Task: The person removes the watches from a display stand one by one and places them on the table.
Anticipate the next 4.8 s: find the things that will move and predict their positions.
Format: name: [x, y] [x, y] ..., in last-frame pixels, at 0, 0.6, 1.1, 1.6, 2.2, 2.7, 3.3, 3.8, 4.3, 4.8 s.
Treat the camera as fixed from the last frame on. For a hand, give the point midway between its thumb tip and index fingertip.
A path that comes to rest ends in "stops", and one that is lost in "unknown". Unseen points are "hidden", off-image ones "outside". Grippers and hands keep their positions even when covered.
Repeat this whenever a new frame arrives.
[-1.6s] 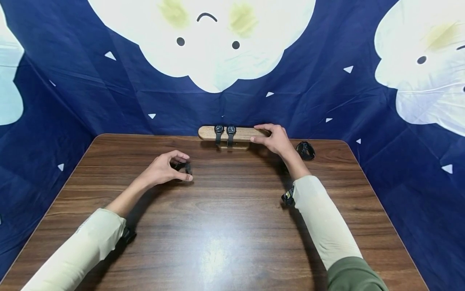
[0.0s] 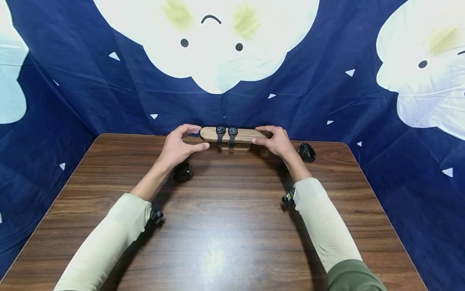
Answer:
left hand: [197, 136] [205, 131] [210, 131] [213, 130] stops

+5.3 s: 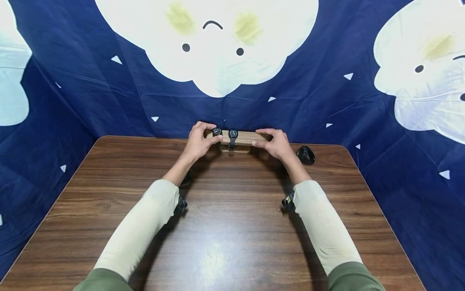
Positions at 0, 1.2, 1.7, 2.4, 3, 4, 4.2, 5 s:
black smartwatch with tan-patched strap: [217, 133] [209, 132] [207, 131] [200, 130] [194, 132] [181, 139] [179, 141] [175, 145]
left hand: [213, 132] [204, 131] [202, 129] [194, 129] [188, 131] [176, 139] [174, 139] [169, 144]

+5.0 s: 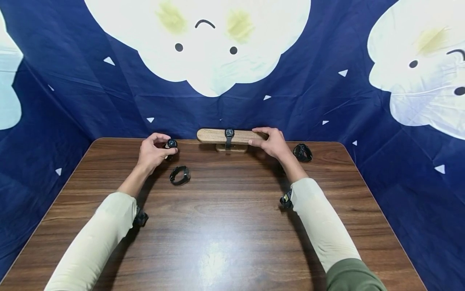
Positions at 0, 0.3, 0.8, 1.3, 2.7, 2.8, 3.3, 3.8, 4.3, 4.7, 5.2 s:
black smartwatch with tan-patched strap: [171, 145] [171, 149] [170, 152] [171, 153] [170, 154] [170, 154] [166, 156] stops
left hand: [165, 145] [166, 149] [167, 149] [167, 149] [167, 144] [167, 143] [168, 144] [163, 134] [174, 129] [183, 127] [193, 127]

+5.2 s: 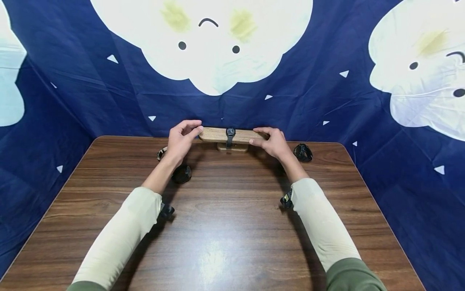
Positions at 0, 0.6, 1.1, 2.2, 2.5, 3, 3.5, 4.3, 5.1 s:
left hand: [194, 125] [205, 130] [211, 133] [221, 132] [224, 132] stops

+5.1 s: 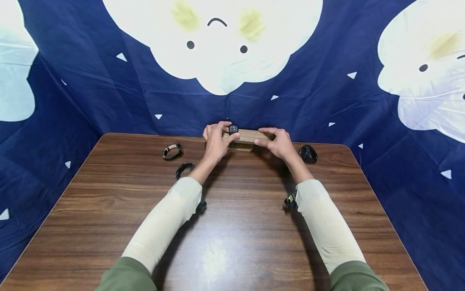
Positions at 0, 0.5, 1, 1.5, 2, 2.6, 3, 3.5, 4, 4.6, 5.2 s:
black smartwatch with dark strap: [233, 129] [230, 128] [228, 127] [228, 127] [226, 128] [219, 127] [213, 127] [206, 126] [198, 126] [191, 129] [188, 131]
left hand: [229, 128] [225, 126] [224, 126] [224, 126] [223, 126] [214, 125] [209, 125] [201, 124] [194, 124] [188, 127] [183, 128]

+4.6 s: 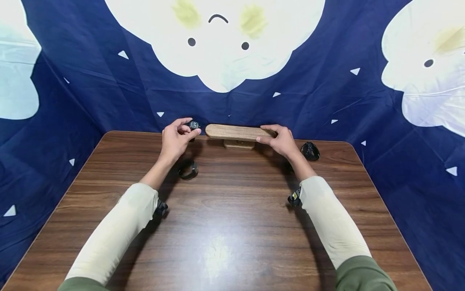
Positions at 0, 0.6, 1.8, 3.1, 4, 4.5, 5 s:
black smartwatch with dark strap: [193, 126] [189, 128] [181, 139] [165, 154] [163, 163] [163, 167] [164, 168]
left hand: [189, 124] [184, 126] [175, 137] [161, 152] [160, 162] [162, 167] [163, 166]
right hand: [253, 132] [257, 131] [261, 135] stops

